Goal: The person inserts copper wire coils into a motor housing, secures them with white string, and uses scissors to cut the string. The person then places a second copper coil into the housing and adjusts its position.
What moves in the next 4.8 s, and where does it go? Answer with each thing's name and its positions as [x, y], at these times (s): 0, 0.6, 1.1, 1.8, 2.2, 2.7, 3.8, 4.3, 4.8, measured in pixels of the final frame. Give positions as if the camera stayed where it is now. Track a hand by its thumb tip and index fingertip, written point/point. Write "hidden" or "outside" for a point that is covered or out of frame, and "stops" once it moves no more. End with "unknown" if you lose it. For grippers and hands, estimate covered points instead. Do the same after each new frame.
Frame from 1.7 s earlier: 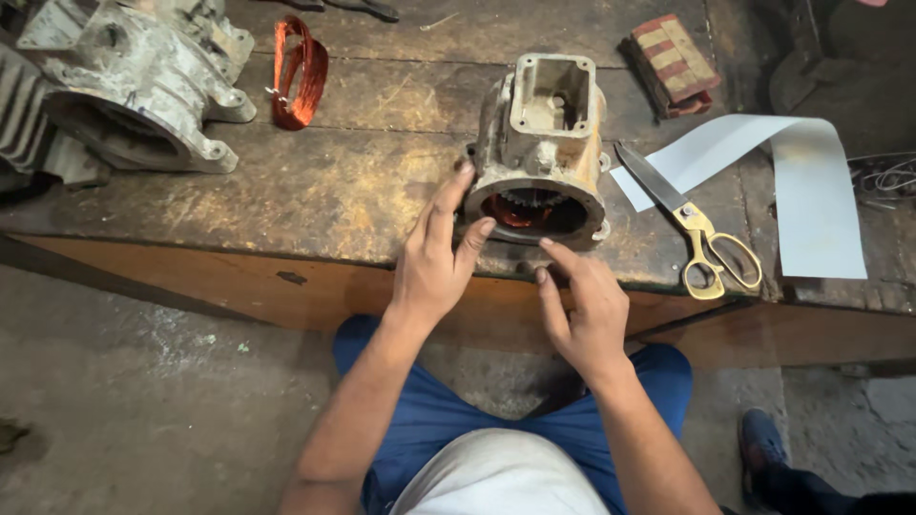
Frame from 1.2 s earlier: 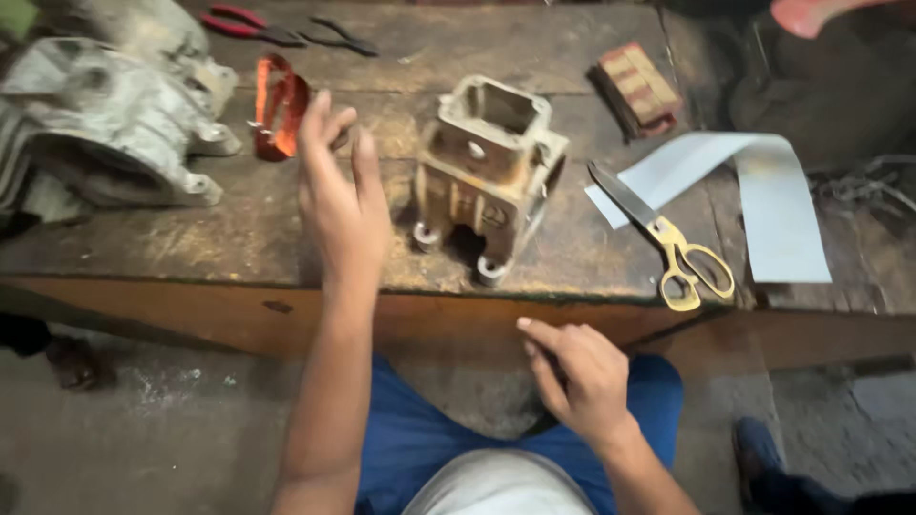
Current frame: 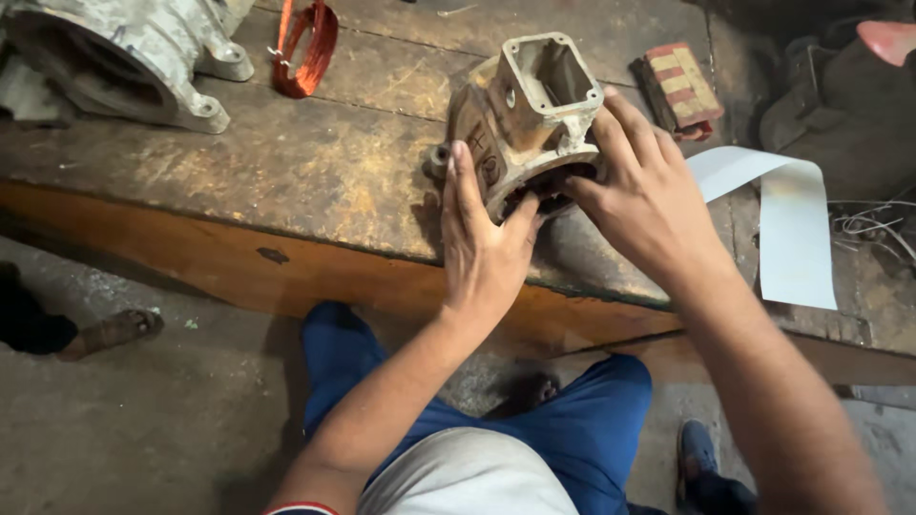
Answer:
small metal motor housing: [522, 132] [531, 135] [527, 131] [540, 166] [525, 146] [536, 153] [521, 151] stops
left hand: [532, 212]/[531, 191] [532, 237]/[546, 195] [546, 250]/[552, 211] [524, 296]/[498, 235] [494, 240]/[482, 208] [470, 224]/[483, 214] [340, 209]/[347, 179] [415, 272]/[417, 246] [416, 273]/[418, 247]
right hand: [577, 197]/[565, 182] [584, 210]/[596, 180] [567, 183]/[608, 151] [554, 244]/[602, 176] [590, 203]/[589, 160] [492, 247]/[507, 218] [497, 281]/[502, 263] [500, 285]/[501, 274] [498, 286]/[500, 273]

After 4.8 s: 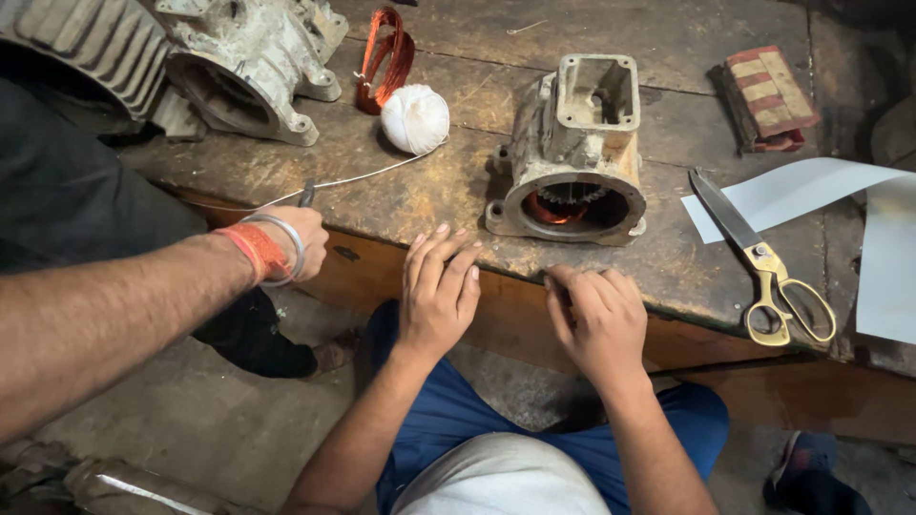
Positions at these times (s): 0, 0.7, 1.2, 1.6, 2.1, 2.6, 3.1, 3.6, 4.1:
white string: [369, 173] [369, 173] [426, 165] [468, 223] [487, 350] [527, 312] [537, 315] stops
left hand: [472, 269]/[476, 244] [428, 200]/[420, 166] [423, 183]/[427, 176] [482, 244]/[505, 262] [449, 286]/[475, 298] [512, 286]/[508, 261] [541, 219]/[546, 208] [538, 213]/[537, 207] [528, 243]/[527, 217]
right hand: [551, 286]/[553, 273] [548, 285]/[551, 274] [547, 287]/[550, 275] [514, 326]/[525, 285] [773, 501]/[737, 504] [615, 315]/[620, 289] [609, 249]/[618, 234] [556, 221]/[570, 211] [556, 206]/[546, 223]

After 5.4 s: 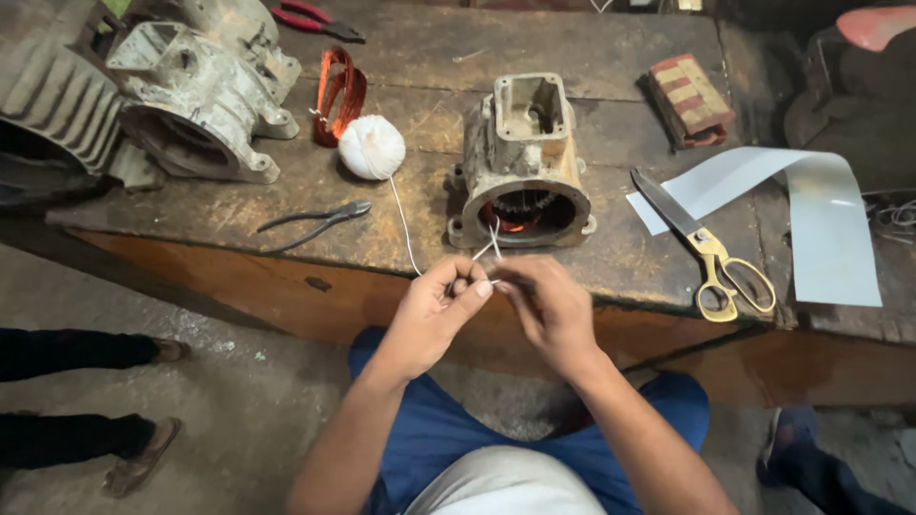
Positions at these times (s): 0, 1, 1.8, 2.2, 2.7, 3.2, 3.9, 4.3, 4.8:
white string: [484, 257] [485, 227] [482, 225] [491, 247] [482, 241] [484, 250] [486, 273] [476, 278] [472, 237]
left hand: [488, 287]/[489, 285] [495, 247]/[492, 225] [501, 243]/[496, 223] [485, 251]/[479, 251] [470, 247]/[462, 239] [473, 259]/[469, 252] [493, 203]/[487, 205] [484, 256]/[493, 264] [472, 253]/[457, 239]
right hand: [501, 284]/[504, 264] [513, 227]/[512, 215] [533, 204]/[525, 258] [505, 287]/[488, 264] [484, 289]/[512, 264] [472, 328]/[476, 317] [478, 310]/[481, 313] [474, 356]/[479, 331] [488, 239]/[503, 219]

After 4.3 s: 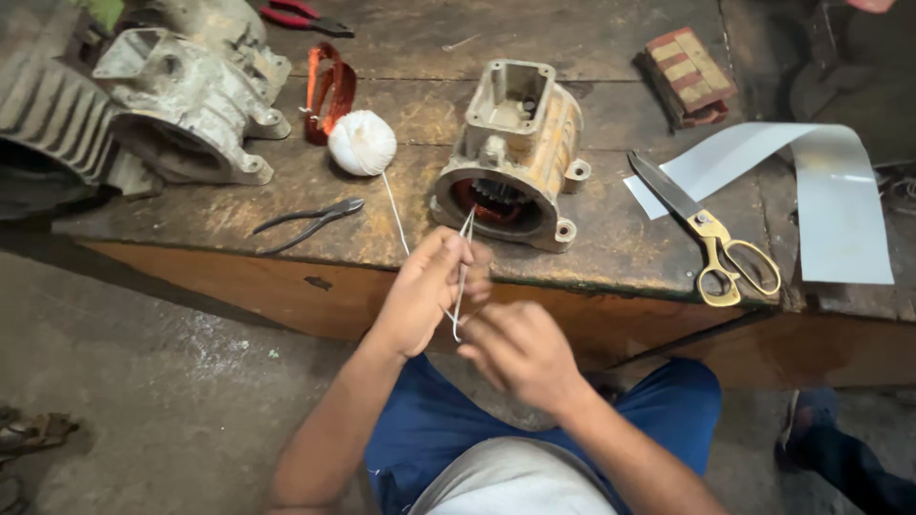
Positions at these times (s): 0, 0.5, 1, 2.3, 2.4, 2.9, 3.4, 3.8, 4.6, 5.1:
brass-handled scissors: [706, 226] [706, 226] [706, 226] [706, 226] [706, 226] [706, 226] [706, 226] [706, 226] [701, 223] [737, 277]
white string: [462, 272] [455, 231] [471, 239] [480, 238] [482, 242] [466, 230] [474, 234] [489, 254] [485, 234] [479, 231]
left hand: [469, 249]/[479, 257] [456, 248]/[441, 234] [477, 249]/[465, 231] [478, 262]/[471, 253] [476, 259]/[463, 240] [456, 237]/[452, 228] [459, 255]/[457, 247] [495, 218]/[470, 232] [488, 248]/[474, 258] [472, 249]/[471, 240]
right hand: [465, 350]/[467, 325] [473, 232]/[486, 212] [509, 245]/[491, 228] [491, 232]/[495, 219] [497, 239]/[501, 230] [512, 260]/[479, 240] [511, 281]/[499, 267] [521, 273]/[504, 254] [676, 282]/[694, 254] [737, 334]/[762, 322]

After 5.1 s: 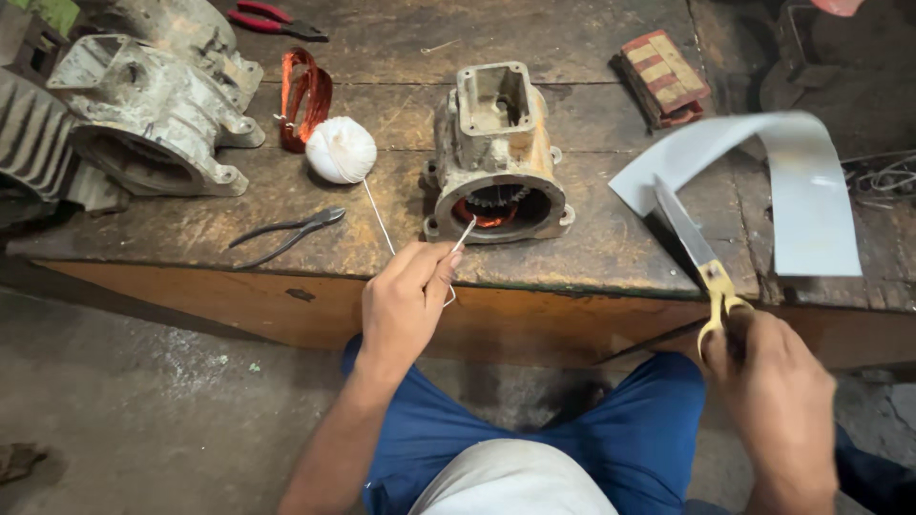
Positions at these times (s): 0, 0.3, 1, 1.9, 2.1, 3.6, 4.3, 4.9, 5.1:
small metal motor housing: [495, 154] [495, 154] [495, 154] [495, 154] [495, 154] [464, 148] [465, 150] [482, 148] [479, 150]
brass-handled scissors: [714, 278] [651, 323] [477, 328] [484, 332] [563, 327] [672, 188] stops
white string: [461, 240] [459, 244] [483, 243] [408, 282] [411, 243] [364, 216] [425, 292] [474, 290] [483, 297]
white insulation paper strip: [776, 136] [759, 139] [738, 210] stops
left hand: [454, 259]/[453, 250] [454, 256]/[451, 246] [487, 275]/[488, 253] [492, 278]/[491, 266] [417, 249]/[413, 244] [455, 238]/[428, 177] [479, 277]/[488, 243] [460, 209]/[420, 152] [448, 225]/[404, 175]
right hand: [716, 332]/[738, 319] [628, 363]/[639, 346] [462, 361]/[476, 367] [471, 363]/[490, 379] [537, 368]/[546, 370] [711, 232]/[728, 221] [518, 344]/[519, 328] [629, 337]/[629, 331] [634, 326]/[635, 318]

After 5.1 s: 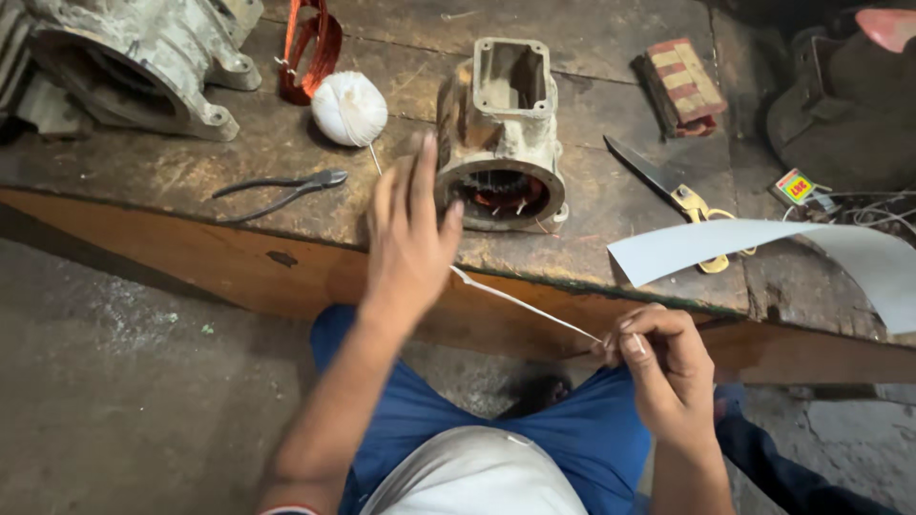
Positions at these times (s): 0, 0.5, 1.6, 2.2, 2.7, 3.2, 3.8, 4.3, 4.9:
white string: [487, 289] [498, 294] [510, 285] [511, 283] [516, 277] [542, 305] [513, 274] [409, 182] [405, 177]
left hand: [455, 209]/[423, 149] [471, 274]/[486, 267] [508, 196]/[501, 169] [502, 189]/[443, 119] [505, 196]/[477, 159] [544, 277]/[526, 232] [518, 242]/[521, 223] [512, 240]/[517, 211] [527, 229]/[502, 185]
right hand: [627, 336]/[630, 328] [655, 348]/[661, 334] [536, 225]/[531, 192] [552, 217]/[533, 191] [558, 213]/[541, 191] [588, 250]/[564, 241] [559, 221]/[560, 219] [543, 200]/[541, 186] [465, 183]/[528, 196]

